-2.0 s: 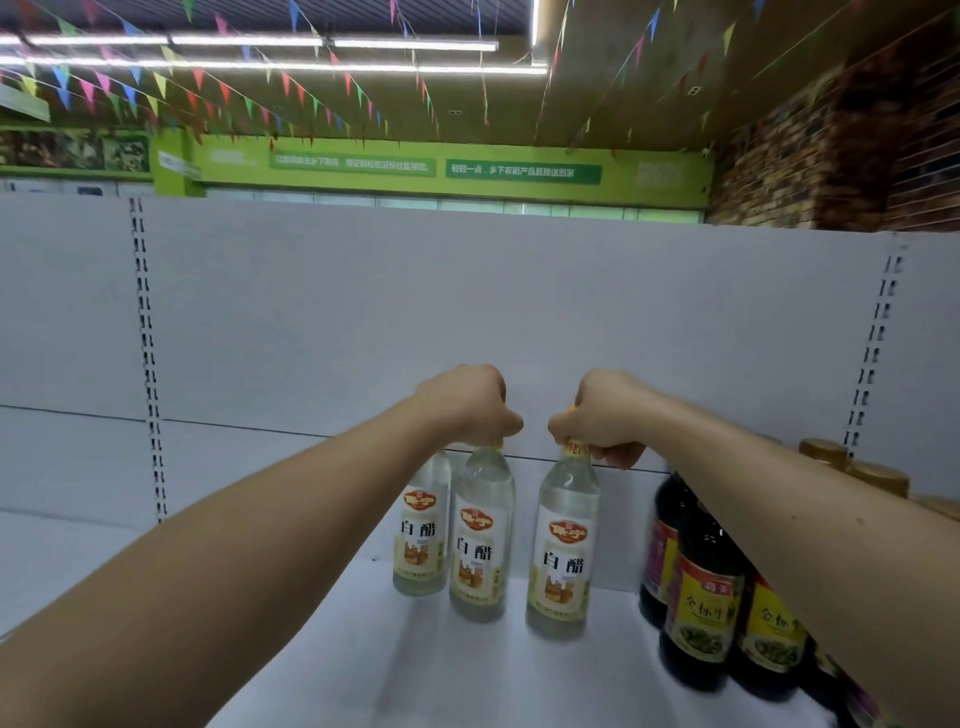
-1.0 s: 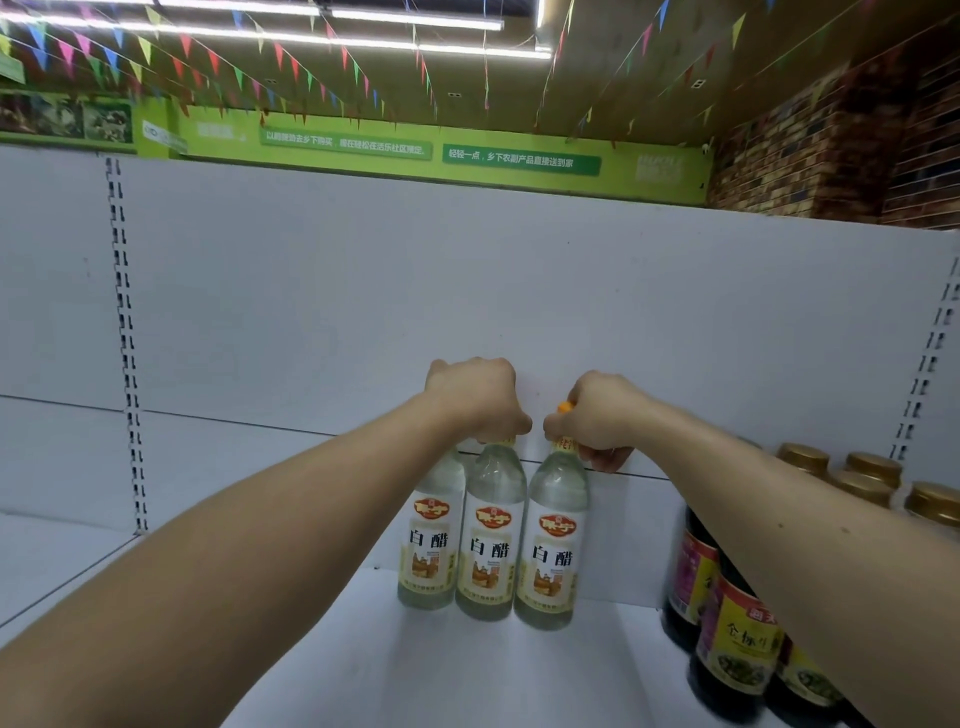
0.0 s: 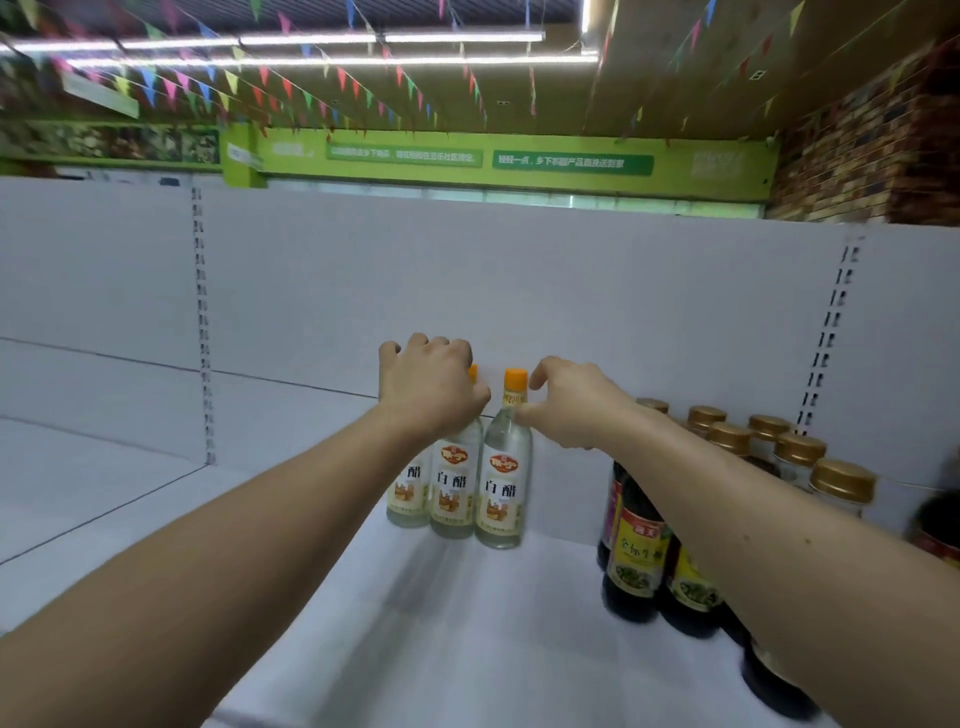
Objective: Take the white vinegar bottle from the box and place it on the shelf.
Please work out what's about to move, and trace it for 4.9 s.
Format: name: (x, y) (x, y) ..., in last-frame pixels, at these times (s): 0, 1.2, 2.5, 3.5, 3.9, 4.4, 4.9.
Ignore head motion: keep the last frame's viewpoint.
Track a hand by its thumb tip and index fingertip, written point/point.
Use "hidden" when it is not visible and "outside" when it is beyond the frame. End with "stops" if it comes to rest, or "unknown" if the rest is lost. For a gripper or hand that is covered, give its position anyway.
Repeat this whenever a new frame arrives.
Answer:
left hand: (478, 373)/(464, 360) outside outside outside outside outside outside
right hand: (513, 408)/(534, 386) outside outside outside outside outside outside

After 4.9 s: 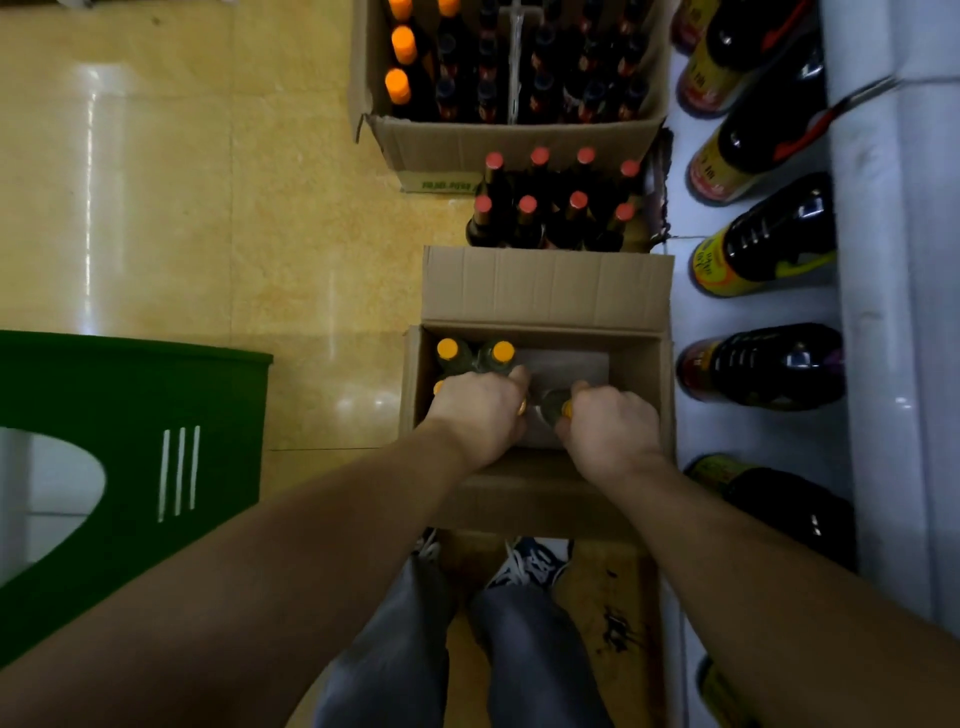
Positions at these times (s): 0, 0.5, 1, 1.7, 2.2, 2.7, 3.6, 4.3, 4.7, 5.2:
white vinegar bottle with orange cap: (510, 407) (548, 420) hidden hidden hidden hidden hidden hidden hidden hidden
white vinegar bottle with orange cap: (557, 407) (682, 451) hidden hidden hidden hidden hidden hidden hidden hidden
left hand: (521, 403)/(518, 368) (593, 433)/(575, 330) unknown
right hand: (562, 410)/(575, 401) (757, 458)/(756, 435) unknown

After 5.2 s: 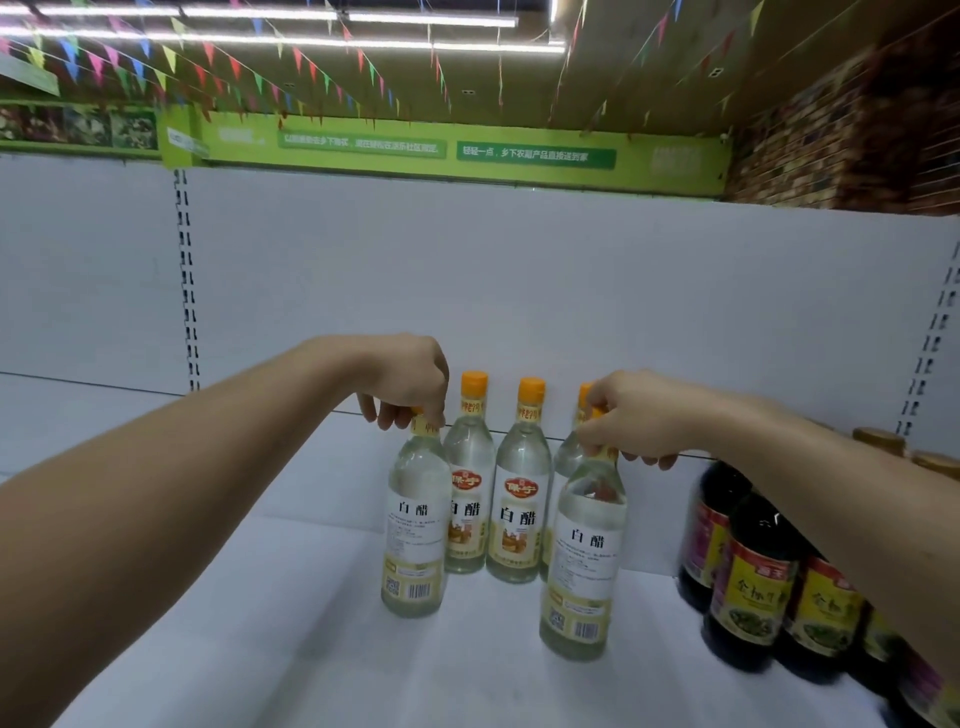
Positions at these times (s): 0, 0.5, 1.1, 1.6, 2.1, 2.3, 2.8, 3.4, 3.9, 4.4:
white vinegar bottle with orange cap: (418, 510) (457, 519) (485, 521) (490, 521) (495, 522) (498, 519) (508, 513) (529, 518) stops
left hand: (433, 414)/(423, 413) (462, 421)/(476, 420) (478, 416)/(512, 429) (525, 438)/(505, 409) (529, 450)/(498, 455) (527, 450)/(500, 450) (529, 449)/(524, 446) (552, 448)/(546, 448) stops
right hand: (584, 437)/(604, 445) (599, 444)/(585, 443) (600, 449)/(584, 458) (559, 458)/(587, 433) (566, 474)/(599, 467) (576, 475)/(592, 462) (597, 477)/(592, 466) (595, 470)/(586, 451) (592, 465)/(584, 443) (594, 465)/(580, 445)

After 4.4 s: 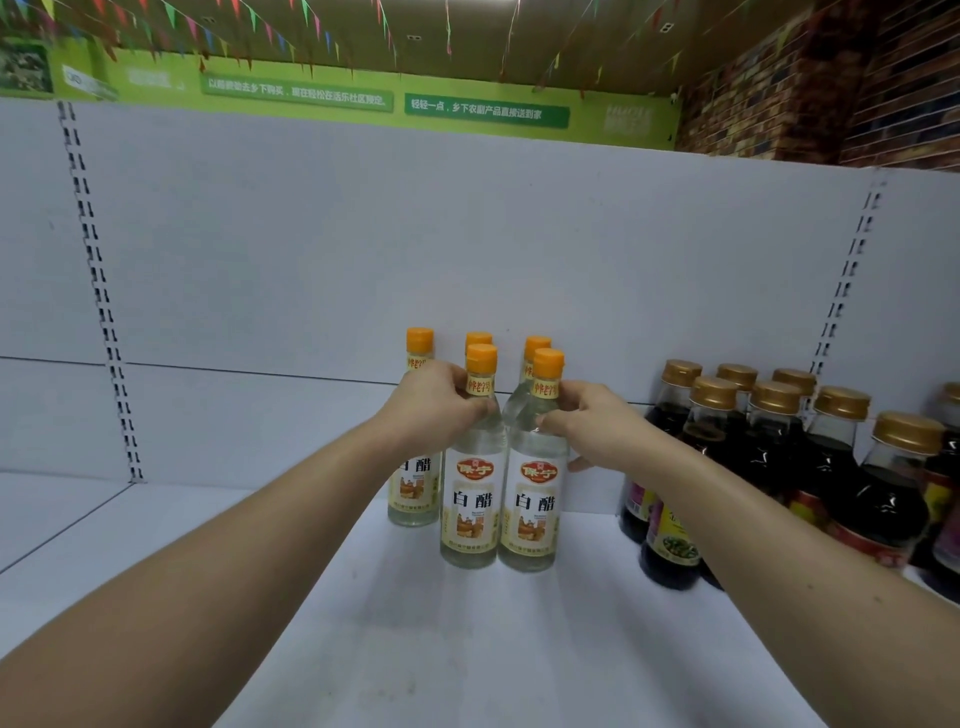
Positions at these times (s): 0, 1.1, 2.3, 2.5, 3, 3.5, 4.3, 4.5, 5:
left hand: (494, 397)/(490, 398) (510, 587)/(461, 531) unknown
right hand: (538, 413)/(525, 395) (600, 581)/(594, 537) unknown

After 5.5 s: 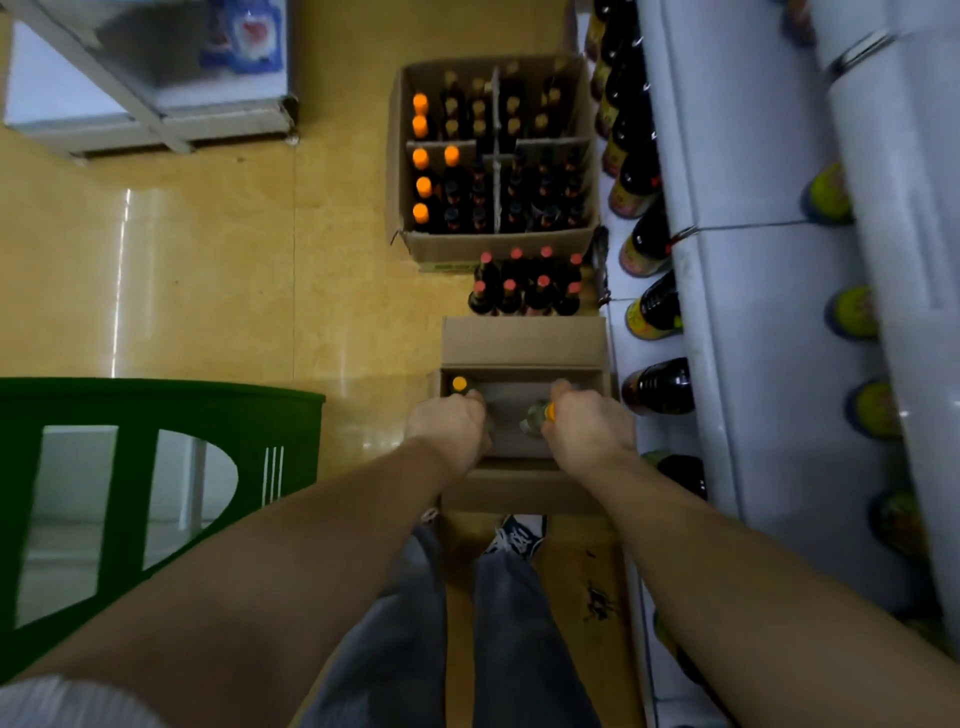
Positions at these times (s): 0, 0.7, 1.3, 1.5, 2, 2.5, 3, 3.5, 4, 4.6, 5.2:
white vinegar bottle with orange cap: (473, 422) (511, 384) (556, 112) outside hidden hidden hidden hidden hidden hidden hidden
white vinegar bottle with orange cap: (538, 419) (622, 404) (733, 223) (836, 95) hidden hidden hidden hidden hidden hidden hidden
left hand: (480, 418)/(471, 393) (532, 335)/(504, 325) outside outside unknown
right hand: (552, 412)/(560, 395) (685, 368)/(692, 344) (931, 42)/outside outside unknown

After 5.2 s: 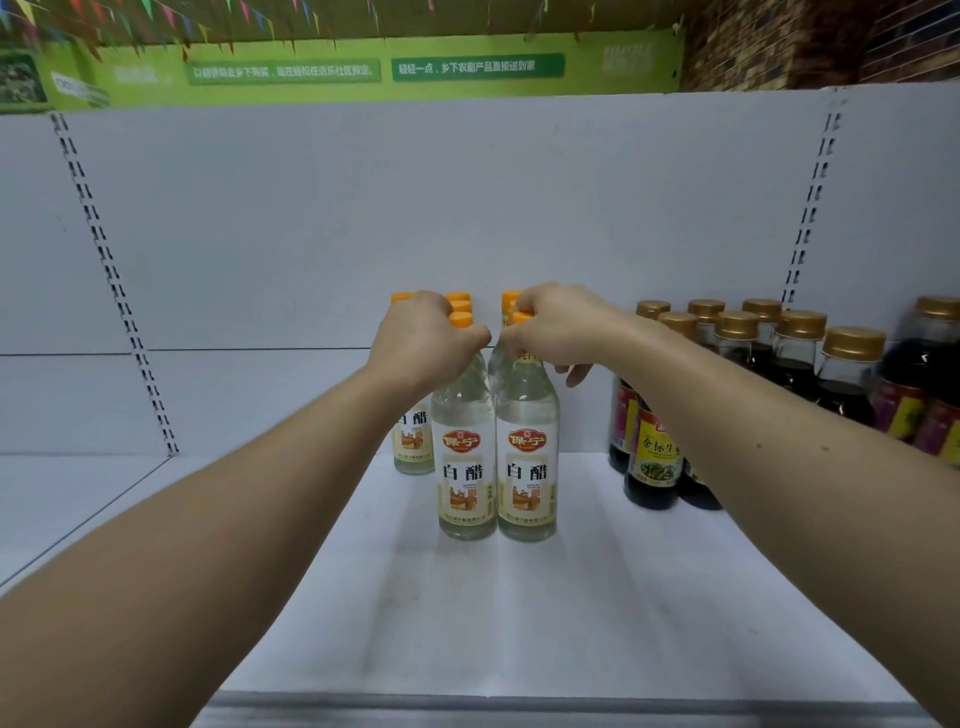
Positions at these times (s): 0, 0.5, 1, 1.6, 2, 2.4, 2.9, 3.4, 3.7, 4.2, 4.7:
white vinegar bottle with orange cap: (465, 438) (460, 438) (454, 442) (454, 442) (464, 436) (414, 431) (405, 413) (406, 407) (401, 411) (401, 411) hidden
left hand: (474, 332)/(456, 344) (486, 352)/(445, 335) (350, 458)/(328, 442) (436, 410)/(411, 394) (496, 373)/(469, 367) (436, 371)/(416, 368) (425, 358)/(406, 347) (426, 365)/(394, 352) (402, 446)/(357, 416) outside outside
right hand: (507, 342)/(521, 341) (506, 341)/(524, 328) (494, 335)/(533, 308) (506, 363)/(523, 374) (504, 367)/(526, 364) (504, 363)/(522, 366) (509, 374)/(536, 362) (521, 425)/(564, 437) (486, 476)/(501, 483) outside/(192, 714) outside

